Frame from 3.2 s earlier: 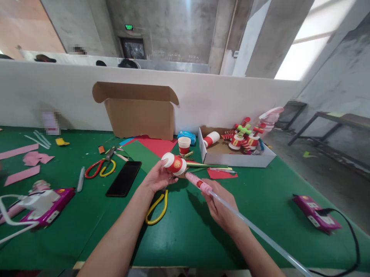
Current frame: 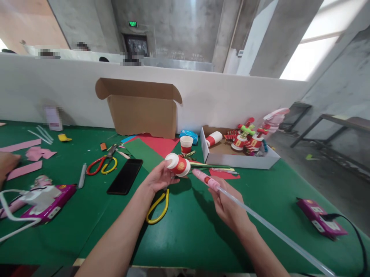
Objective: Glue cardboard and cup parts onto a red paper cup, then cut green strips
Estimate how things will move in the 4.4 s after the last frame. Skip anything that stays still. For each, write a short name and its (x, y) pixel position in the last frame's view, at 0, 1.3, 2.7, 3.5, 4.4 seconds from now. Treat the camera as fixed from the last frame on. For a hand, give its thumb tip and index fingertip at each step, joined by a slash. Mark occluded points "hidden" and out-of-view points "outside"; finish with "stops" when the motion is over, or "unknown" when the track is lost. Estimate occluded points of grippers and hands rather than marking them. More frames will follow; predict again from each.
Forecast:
pink hot glue gun: (209, 182) (214, 178) (209, 184) (202, 184) (203, 183)

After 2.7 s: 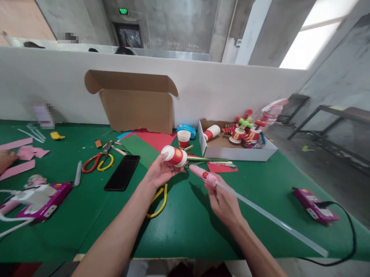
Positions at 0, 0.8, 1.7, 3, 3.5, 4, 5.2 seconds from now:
pink hot glue gun: (207, 177) (200, 177) (201, 177) (207, 173) (201, 179) stops

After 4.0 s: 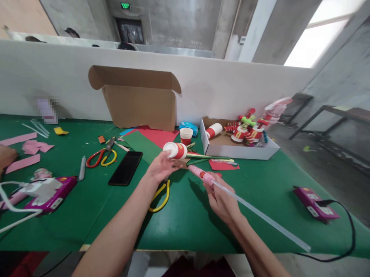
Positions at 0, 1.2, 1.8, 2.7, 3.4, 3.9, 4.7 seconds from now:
right hand: (207, 182)/(202, 178) (205, 180)/(202, 174) (205, 180)/(201, 172) (206, 179)/(202, 171) (208, 179)/(203, 170) (208, 178)/(205, 168) (211, 175)/(207, 168)

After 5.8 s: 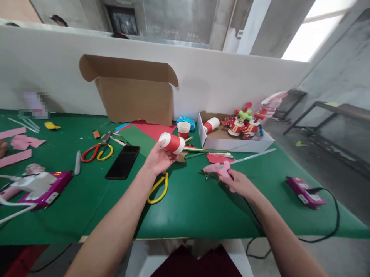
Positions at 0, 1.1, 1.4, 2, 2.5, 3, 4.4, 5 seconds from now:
red and white paper cup assembly: (172, 143) (176, 147) (179, 153) (180, 159) (188, 151) (185, 155) (184, 152) (184, 149)
pink hot glue gun: (220, 168) (234, 171) stops
left hand: (166, 140)/(174, 141) (171, 146)/(179, 139) (177, 154)/(178, 140) (179, 147)/(182, 148) (179, 165)/(188, 141) (181, 163)/(188, 143) (179, 164)/(185, 138) (186, 162)/(181, 133)
right hand: (219, 176)/(223, 179) (205, 138)/(186, 143) (195, 138)/(187, 143) (181, 149)/(178, 150) (196, 140)/(184, 147) (193, 141)/(182, 151) (184, 162)/(184, 140) (184, 162)/(188, 135)

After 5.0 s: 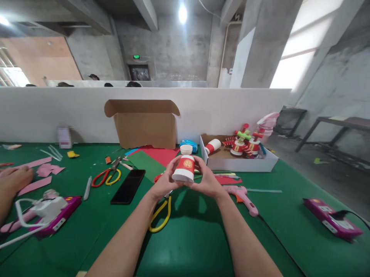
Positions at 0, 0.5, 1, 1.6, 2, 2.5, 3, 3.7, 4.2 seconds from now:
left hand: (186, 182)/(181, 155) (183, 177)/(179, 154) (174, 169)/(183, 157) (178, 173)/(183, 159) (179, 175)/(182, 159) (179, 173)/(182, 158) (183, 180)/(181, 157) (185, 181)/(183, 160) (176, 171)/(178, 159)

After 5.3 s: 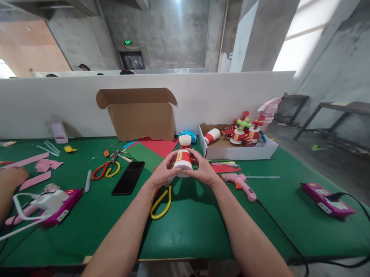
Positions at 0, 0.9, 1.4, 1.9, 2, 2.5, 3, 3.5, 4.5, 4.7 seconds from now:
left hand: (182, 168)/(182, 150) (178, 163)/(179, 150) (184, 170)/(181, 151) (184, 171)/(182, 152) (184, 171)/(182, 152) (185, 173)/(182, 151) (187, 178)/(184, 151) (185, 173)/(182, 150) (166, 148)/(170, 149) (162, 148)/(168, 160)
right hand: (181, 171)/(183, 148) (179, 171)/(183, 147) (182, 173)/(183, 150) (181, 173)/(182, 150) (181, 174)/(182, 151) (182, 174)/(182, 152) (181, 176)/(181, 154) (183, 174)/(183, 153) (185, 165)/(187, 155) (184, 165)/(185, 155)

